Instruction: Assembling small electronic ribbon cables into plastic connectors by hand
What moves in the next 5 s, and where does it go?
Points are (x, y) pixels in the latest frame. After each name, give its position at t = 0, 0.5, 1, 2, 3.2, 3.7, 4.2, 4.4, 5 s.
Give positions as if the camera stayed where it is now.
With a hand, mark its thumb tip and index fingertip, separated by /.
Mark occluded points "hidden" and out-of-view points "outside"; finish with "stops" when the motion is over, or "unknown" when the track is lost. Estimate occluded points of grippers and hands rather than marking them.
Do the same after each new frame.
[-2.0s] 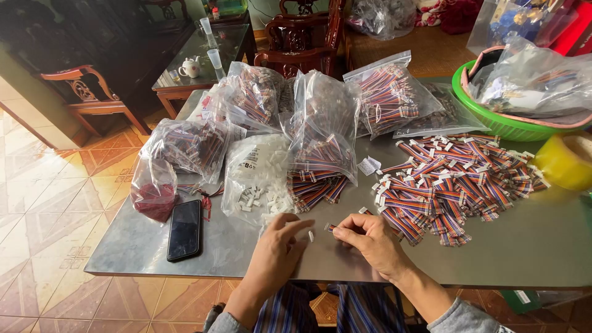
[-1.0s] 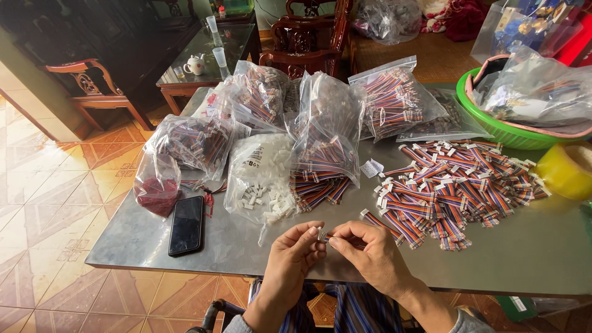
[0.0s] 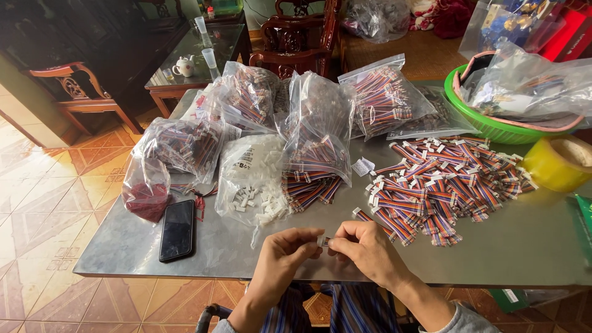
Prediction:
striped ribbon cable: (333, 244) (331, 244) (329, 244) (326, 244) (385, 212) (383, 213) (381, 221) stops
white plastic connector: (322, 241) (318, 242) (317, 243) (316, 240) (372, 204) (370, 205) (365, 204) stops
striped ribbon cable: hidden hidden hidden hidden hidden (325, 198) (323, 222) (326, 232) (323, 268)
left hand: (316, 245)/(323, 232) (314, 244)/(322, 236) (313, 244)/(321, 237) (314, 235)/(317, 248) (329, 198)/(324, 194) (321, 213)/(318, 195) (326, 241)/(311, 219) (324, 252)/(312, 227) (321, 246)/(318, 249)
right hand: (330, 243)/(334, 255) (326, 240)/(330, 253) (325, 249)/(328, 256) (318, 241)/(324, 252) (374, 212)/(385, 212) (363, 213)/(378, 210) (318, 239)/(320, 244) (318, 248)/(319, 250) (312, 254)/(320, 265)

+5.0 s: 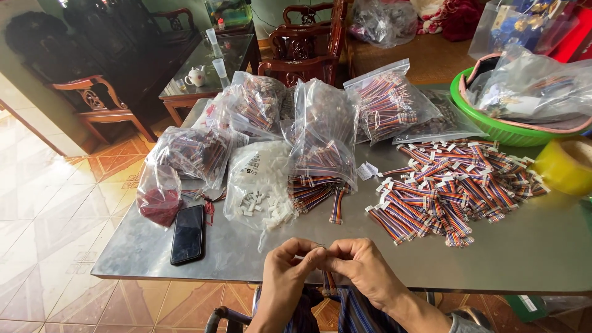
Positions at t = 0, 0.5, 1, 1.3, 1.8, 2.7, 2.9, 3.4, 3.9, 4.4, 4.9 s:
striped ribbon cable: (327, 273) (332, 275) (326, 252) (334, 243) (338, 242) (337, 246) (338, 250) (340, 251) (338, 249) (337, 248) (332, 247)
white plastic connector: hidden hidden hidden hidden (292, 214) (323, 244) (326, 248) (327, 250) (325, 250) (324, 248) (323, 244)
left hand: (324, 251)/(322, 254) (327, 252)/(326, 256) (321, 245)/(321, 249) (286, 216)/(281, 213) (293, 222)/(292, 211) (318, 243)/(325, 237) (322, 247)/(328, 241) (325, 256)/(330, 245) (324, 251)/(330, 249) (323, 251)/(328, 244) (320, 241)/(324, 252)
right hand: (316, 259)/(324, 270) (320, 261)/(326, 271) (319, 248)/(323, 259) (329, 241)/(330, 250) (331, 242)/(332, 249) (332, 245)/(334, 256) (334, 248)/(338, 260) (339, 250)/(343, 260) (331, 250)/(332, 258) (330, 253)/(333, 261) (326, 247)/(327, 254)

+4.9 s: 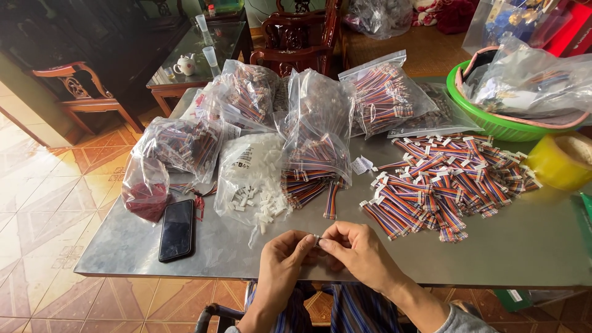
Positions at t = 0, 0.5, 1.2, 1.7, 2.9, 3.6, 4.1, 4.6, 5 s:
striped ribbon cable: (327, 242) (326, 241) (332, 237) (381, 213) (381, 220) stops
white plastic connector: (317, 240) (317, 238) (322, 231) (366, 205) stops
striped ribbon cable: (331, 200) (331, 200) (331, 200) (333, 194) (325, 228) (324, 265) (327, 270) (321, 245) (330, 236)
left hand: (314, 236)/(318, 247) (314, 234)/(316, 249) (319, 229)/(319, 247) (335, 212)/(334, 209) (322, 247)/(307, 223) (320, 242)/(317, 242) (322, 245)/(322, 250) (312, 236)/(309, 244) (282, 214)/(277, 210)
right hand: (320, 242)/(321, 250) (319, 248)/(325, 252) (326, 239)/(336, 252) (369, 218)/(375, 209) (318, 245)/(319, 247) (314, 251)/(316, 255) (316, 255)/(323, 264) (315, 246)/(313, 252) (325, 236)/(326, 244)

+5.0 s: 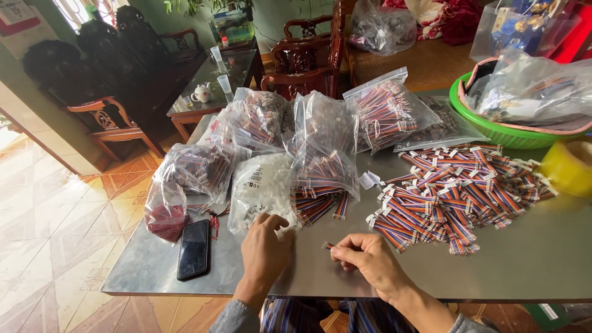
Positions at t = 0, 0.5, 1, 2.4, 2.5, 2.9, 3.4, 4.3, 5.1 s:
striped ribbon cable: (338, 252) (339, 251) (338, 252) (340, 258) (338, 257) (339, 258) (338, 255) (333, 256) (386, 224)
white plastic connector: hidden (315, 242) (324, 249) (329, 259) (327, 257) (327, 258) (325, 255) (323, 254) (371, 216)
left hand: (291, 231)/(286, 227) (314, 244)/(315, 238) (320, 248)/(324, 242) (325, 259)/(330, 253) (323, 258)/(328, 251) (323, 259)/(329, 252) (323, 256)/(327, 249) (321, 248)/(322, 265) (354, 214)/(338, 206)
right hand: (332, 251)/(334, 260) (334, 251)/(338, 262) (333, 253)/(334, 261) (332, 259)/(337, 269) (332, 261)/(341, 270) (331, 263)/(336, 271) (329, 259)/(331, 264) (328, 261)/(330, 268) (382, 228)/(388, 224)

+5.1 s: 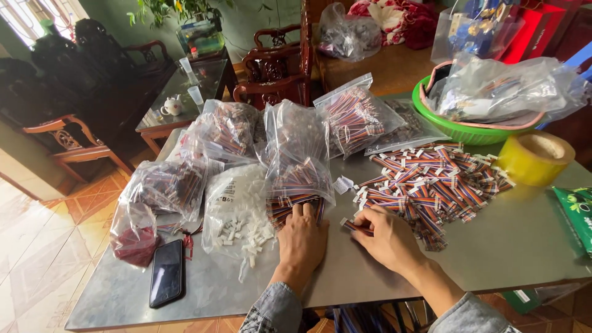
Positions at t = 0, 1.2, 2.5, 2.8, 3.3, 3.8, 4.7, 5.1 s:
striped ribbon cable: (320, 211) (303, 257) (313, 300) (295, 280) (308, 267) (306, 267) (309, 268) (312, 271)
left hand: (328, 221)/(311, 214) (306, 280)/(292, 250) (303, 275)/(300, 281) (290, 270)/(290, 279) (253, 262)/(249, 264) (297, 270)/(294, 265) (291, 264)/(298, 256) (295, 267)/(302, 260)
right hand: (355, 233)/(360, 228) (298, 276)/(297, 275) (308, 285)/(317, 293) (292, 279)/(294, 287) (305, 267)/(309, 277) (302, 267)/(302, 277) (302, 269)/(304, 277) (307, 269)/(312, 282)

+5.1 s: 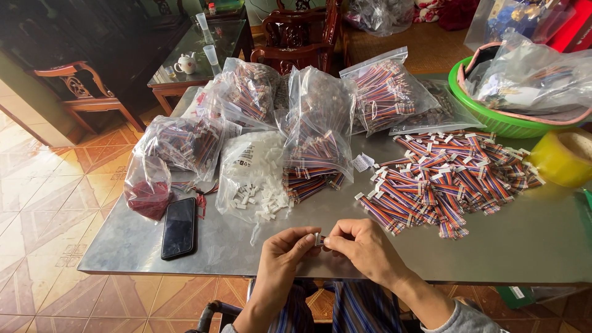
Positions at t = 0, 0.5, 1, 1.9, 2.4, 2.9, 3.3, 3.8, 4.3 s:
striped ribbon cable: (332, 242) (329, 239) (331, 239) (331, 238) (331, 240) (329, 240) (329, 238) (329, 241) (333, 256)
right hand: (326, 240)/(330, 253) (323, 237)/(326, 242) (323, 237)/(326, 247) (322, 239)/(322, 241) (322, 237)/(335, 247) (321, 246)/(326, 254) (320, 243)/(326, 247) (320, 236)/(321, 242) (316, 238)/(320, 246)

